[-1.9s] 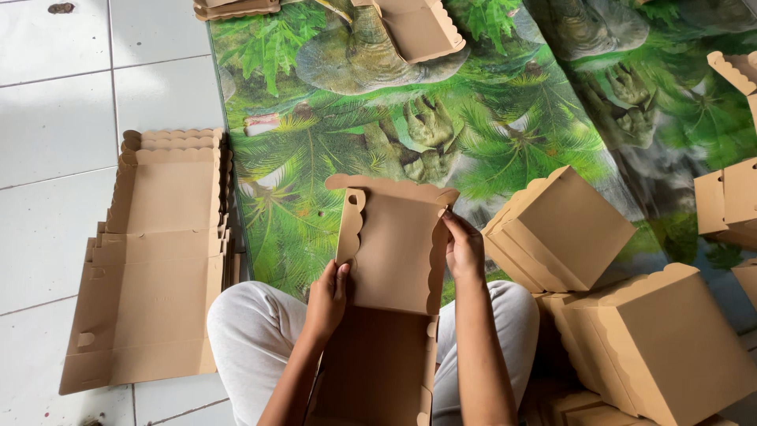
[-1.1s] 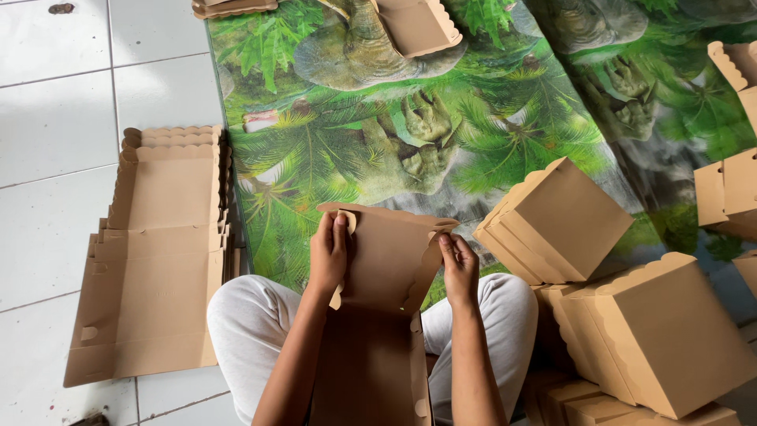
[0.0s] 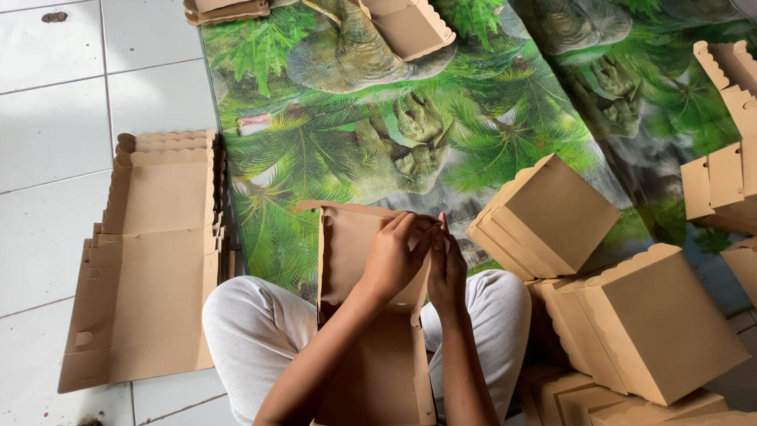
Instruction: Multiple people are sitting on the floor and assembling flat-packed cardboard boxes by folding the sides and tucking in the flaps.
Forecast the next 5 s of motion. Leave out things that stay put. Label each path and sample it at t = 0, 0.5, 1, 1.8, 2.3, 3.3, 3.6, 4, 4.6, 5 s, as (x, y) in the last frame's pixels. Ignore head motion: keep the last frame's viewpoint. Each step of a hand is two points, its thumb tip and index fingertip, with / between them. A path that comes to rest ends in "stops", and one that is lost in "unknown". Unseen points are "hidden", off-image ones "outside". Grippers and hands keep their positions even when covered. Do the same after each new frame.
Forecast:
brown cardboard box with scalloped lid: (373, 310) (372, 314) (373, 315) (378, 317) (395, 317) (385, 314) stops
left hand: (434, 233)/(429, 227) (433, 261)/(430, 259) (427, 255)/(428, 256) (439, 267)/(438, 261) (417, 265)/(408, 256) (354, 242)/(358, 240) (356, 249)/(348, 248) (355, 259)/(353, 263) (360, 266)/(356, 266) (362, 269)/(359, 271)
right hand: (440, 241)/(437, 218) (445, 257)/(441, 258) (441, 258)/(436, 259) (450, 264)/(454, 265) (474, 241)/(465, 243) (363, 244)/(353, 237) (365, 260)/(355, 251) (370, 268)/(379, 265) (371, 270)/(370, 267) (372, 272)/(374, 271)

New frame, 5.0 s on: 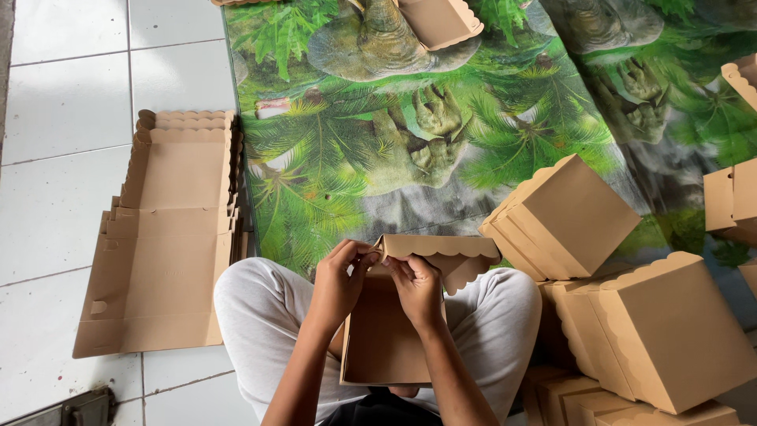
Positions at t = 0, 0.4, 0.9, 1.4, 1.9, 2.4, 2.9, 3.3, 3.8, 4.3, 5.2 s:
brown cardboard box with scalloped lid: (400, 303) (402, 306) (407, 308) (403, 290) (399, 237) (395, 242) (394, 246) (394, 245) (472, 204) (588, 206) (599, 206)
left hand: (378, 255)/(375, 256) (387, 266)/(381, 233) (381, 271)/(386, 228) (359, 219)/(367, 200) (346, 233)/(354, 209) (359, 256)/(349, 243) (357, 235)/(355, 228) (368, 207)/(365, 199) (445, 193)/(436, 184) (558, 175)/(550, 167) (227, 280)/(213, 270)
right hand: (387, 259)/(389, 259) (387, 270)/(385, 276) (396, 268)/(385, 263) (471, 239)/(480, 232) (448, 249)/(450, 214) (427, 268)/(442, 258) (429, 253)/(428, 255) (434, 230)/(431, 235) (522, 243)/(528, 236) (603, 250)/(639, 258) (216, 330)/(200, 314)

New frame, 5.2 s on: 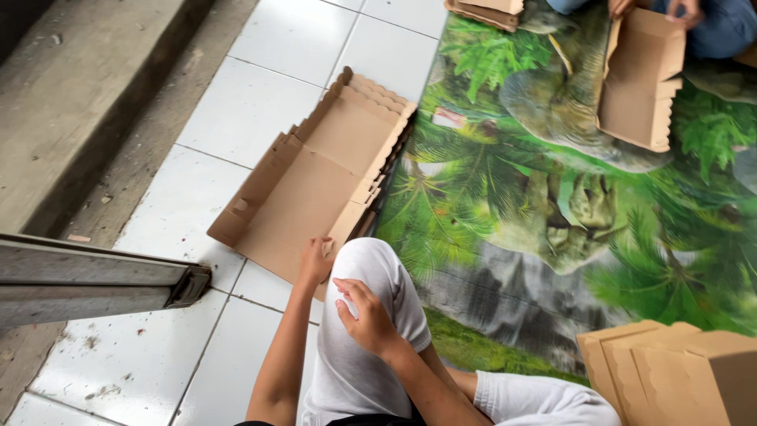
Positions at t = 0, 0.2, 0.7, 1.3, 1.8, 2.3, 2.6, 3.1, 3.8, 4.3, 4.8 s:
brown cardboard box blank with scalloped lid: (310, 189) (306, 186) (325, 187) (506, 238) (507, 238) (504, 233) (514, 234) (510, 237) (521, 236) (511, 234) (515, 236)
left hand: (338, 254)/(331, 239) (331, 248)/(333, 246) (325, 229)/(329, 228) (454, 335)/(485, 298) (457, 325)/(452, 274) (430, 275)/(422, 251) (456, 324)/(446, 281) (442, 350)/(433, 298) (492, 289)/(471, 260) (500, 253)/(483, 227) (492, 281)/(463, 273)
right hand: (340, 301)/(334, 281) (328, 297)/(330, 272) (305, 314)/(348, 255) (500, 322)/(499, 326) (495, 341)/(528, 317) (498, 332)/(503, 337) (485, 346)/(499, 322) (487, 347)/(495, 330) (494, 293)/(509, 293) (502, 258)/(525, 254) (489, 307)/(497, 301)

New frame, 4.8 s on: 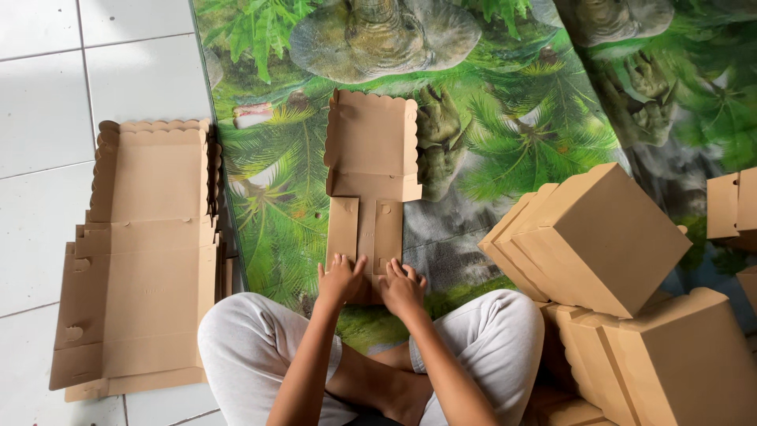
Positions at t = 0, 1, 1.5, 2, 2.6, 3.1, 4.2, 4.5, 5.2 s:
brown cardboard box blank with scalloped lid: (369, 199) (366, 195) (367, 203) (363, 207) (362, 205) (362, 200) (361, 226) (359, 222) (358, 220)
left hand: (369, 255)/(346, 256) (363, 227)/(338, 192) (313, 252)/(301, 246) (327, 297)/(322, 293) (329, 275)/(328, 279) (323, 259)/(321, 256) (399, 313)/(387, 308) (391, 303)/(385, 305) (388, 299)/(385, 303)
right hand: (380, 278)/(389, 265) (366, 226)/(394, 192) (421, 262)/(433, 229) (386, 315)/(400, 284) (402, 283)/(408, 283) (407, 262)/(432, 235) (381, 293)/(395, 294) (394, 302)/(396, 307) (388, 297)/(396, 296)

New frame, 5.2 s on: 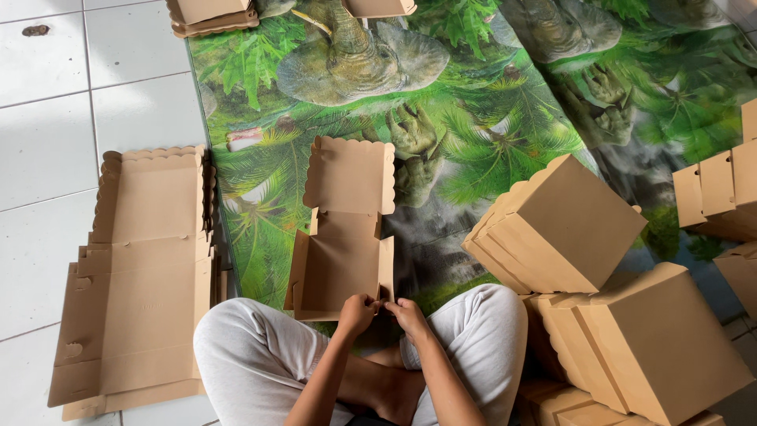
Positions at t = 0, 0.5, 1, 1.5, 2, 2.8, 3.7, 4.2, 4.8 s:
brown cardboard box blank with scalloped lid: (345, 231) (347, 231) (347, 232) (349, 233) (349, 235) (360, 232) (364, 230) stops
left hand: (378, 303)/(375, 307) (373, 303)/(375, 308) (373, 306)/(375, 304) (376, 305)/(377, 305) (386, 311)/(383, 305) (319, 303)/(316, 304) (340, 303)/(327, 309) (343, 299)/(335, 310) (332, 307)/(328, 299)
right hand: (378, 303)/(387, 302) (378, 305)/(385, 312) (384, 307)/(385, 311) (384, 308)/(385, 312) (383, 308)/(387, 307) (327, 309)/(339, 307) (337, 311)/(335, 308) (338, 303)/(338, 295) (340, 305)/(341, 297)

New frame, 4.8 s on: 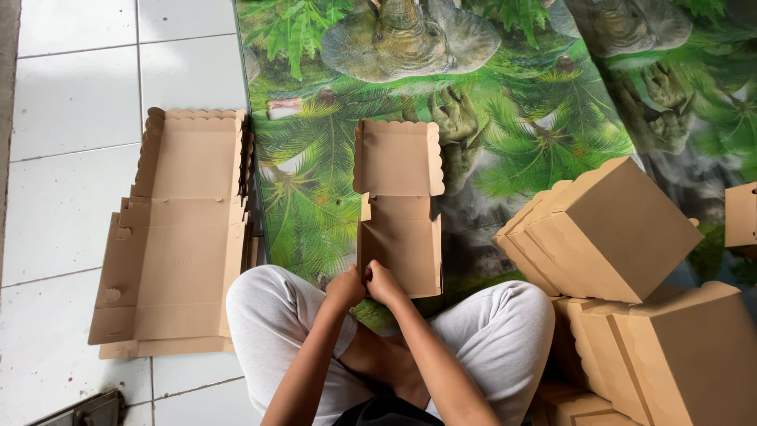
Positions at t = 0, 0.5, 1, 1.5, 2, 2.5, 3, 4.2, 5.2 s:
brown cardboard box blank with scalloped lid: (399, 211) (395, 213) (398, 213) (397, 231) (403, 232) (395, 235) (394, 238) (394, 239) (399, 231)
left hand: (357, 284)/(354, 275) (364, 273)/(343, 246) (377, 213)/(365, 188) (364, 212)/(360, 223) (363, 224)/(363, 228) (426, 266)/(414, 259) (418, 262)/(413, 267) (418, 268)/(412, 269) (356, 244)/(346, 235)
right hand: (365, 282)/(366, 275) (427, 252)/(431, 241) (421, 210)/(430, 190) (435, 219)/(437, 223) (427, 228)/(428, 231) (421, 247)/(423, 248) (419, 268)/(417, 270) (420, 272)/(420, 271) (434, 248)/(434, 252)

